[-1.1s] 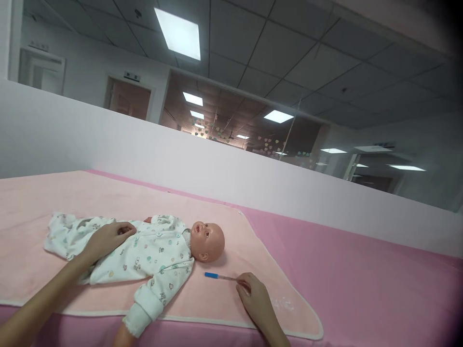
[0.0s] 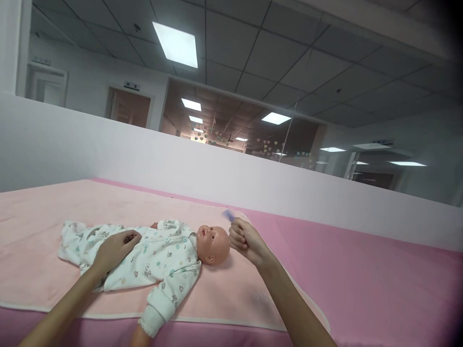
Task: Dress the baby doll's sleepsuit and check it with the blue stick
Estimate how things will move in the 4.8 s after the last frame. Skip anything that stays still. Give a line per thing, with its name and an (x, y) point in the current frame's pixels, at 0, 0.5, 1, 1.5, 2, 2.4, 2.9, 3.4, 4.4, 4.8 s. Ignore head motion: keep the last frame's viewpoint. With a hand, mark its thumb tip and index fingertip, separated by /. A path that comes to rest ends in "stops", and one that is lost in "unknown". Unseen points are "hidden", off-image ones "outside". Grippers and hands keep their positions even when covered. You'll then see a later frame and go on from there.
blue-tipped thermometer stick: (230, 217) (228, 273) stops
left hand: (140, 236)/(141, 240) (178, 227)/(178, 226) (187, 241)/(186, 241) (182, 243)/(185, 238) (179, 234)/(184, 234) (180, 233)/(183, 236) (181, 236)/(184, 236) (172, 242)/(178, 235) (166, 240)/(172, 233) (166, 239)/(172, 231)
right hand: (230, 218)/(244, 234) (244, 263)/(246, 279) (230, 241)/(230, 243) (188, 236)/(182, 234) (184, 242)/(179, 235) (184, 240)/(181, 234) (185, 240)/(183, 234) (190, 239)/(183, 234) (172, 248)/(172, 247) (172, 246)/(168, 247)

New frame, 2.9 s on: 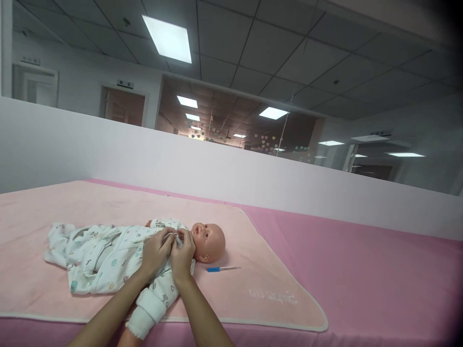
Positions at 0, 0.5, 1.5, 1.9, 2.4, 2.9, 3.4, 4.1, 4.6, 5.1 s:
left hand: (174, 233)/(177, 233) (164, 239)/(170, 232) (157, 238)/(163, 230) (158, 237)/(164, 229) (161, 238)/(169, 231) (160, 239)/(166, 231) (160, 238)/(165, 229) (159, 235)/(161, 227) (159, 238)/(162, 229) (160, 239)/(162, 231)
right hand: (178, 237)/(176, 231) (183, 236)/(175, 232) (165, 245)/(164, 244) (164, 244)/(160, 245) (166, 240)/(162, 240) (166, 241)/(161, 242) (166, 240)/(163, 239) (166, 240)/(161, 242) (164, 241)/(161, 242) (164, 240)/(164, 245)

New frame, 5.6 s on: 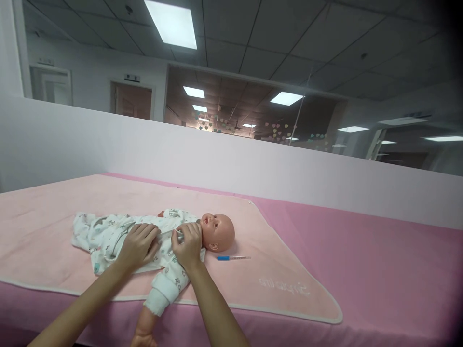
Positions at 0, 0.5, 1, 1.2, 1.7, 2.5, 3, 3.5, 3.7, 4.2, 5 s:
blue-tipped thermometer stick: (233, 257) (233, 257) (233, 257) (233, 257) (233, 257) (233, 257) (233, 257) (234, 263) (248, 251) hidden hidden
left hand: (157, 238)/(161, 236) (150, 234)/(153, 234) (151, 234)/(155, 237) (153, 236)/(156, 238) (154, 233)/(156, 229) (152, 236)/(157, 231) (147, 235)/(152, 232) (182, 228)/(191, 225) (183, 216)/(181, 222) (185, 211)/(180, 219) (174, 212)/(177, 212)
right hand: (176, 231)/(177, 233) (178, 229)/(178, 233) (179, 229)/(178, 233) (179, 229)/(178, 233) (179, 229)/(178, 233) (180, 228)/(179, 233) (203, 249)/(199, 239) (254, 263)/(248, 264) (265, 253)/(261, 259) (196, 218)/(190, 216) (186, 219)/(185, 222)

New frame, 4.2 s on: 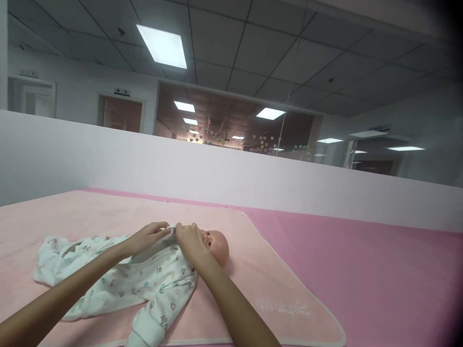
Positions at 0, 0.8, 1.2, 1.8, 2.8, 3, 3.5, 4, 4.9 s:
left hand: (174, 229)/(168, 238) (162, 230)/(166, 229) (164, 235)/(167, 232) (165, 228)/(161, 238) (160, 227)/(156, 238) stops
right hand: (185, 235)/(180, 233) (174, 237)/(173, 240) (174, 241)/(174, 245) (211, 229)/(207, 232) (227, 233)/(231, 224) (217, 234)/(216, 228) (219, 234)/(217, 229) unknown

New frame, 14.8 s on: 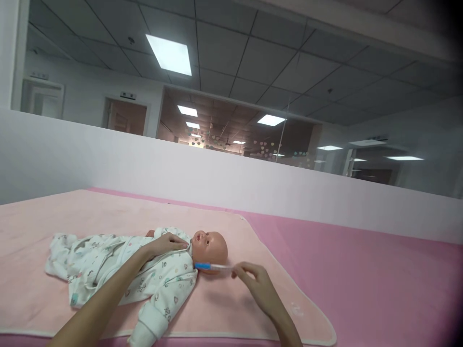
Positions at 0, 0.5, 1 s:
blue-tipped thermometer stick: (215, 267) (220, 289) (223, 288)
left hand: (185, 247)/(188, 248) (183, 242)/(184, 243) (173, 230)/(175, 228)
right hand: (236, 263)/(233, 278) (227, 279)/(223, 283) (175, 248)/(172, 247)

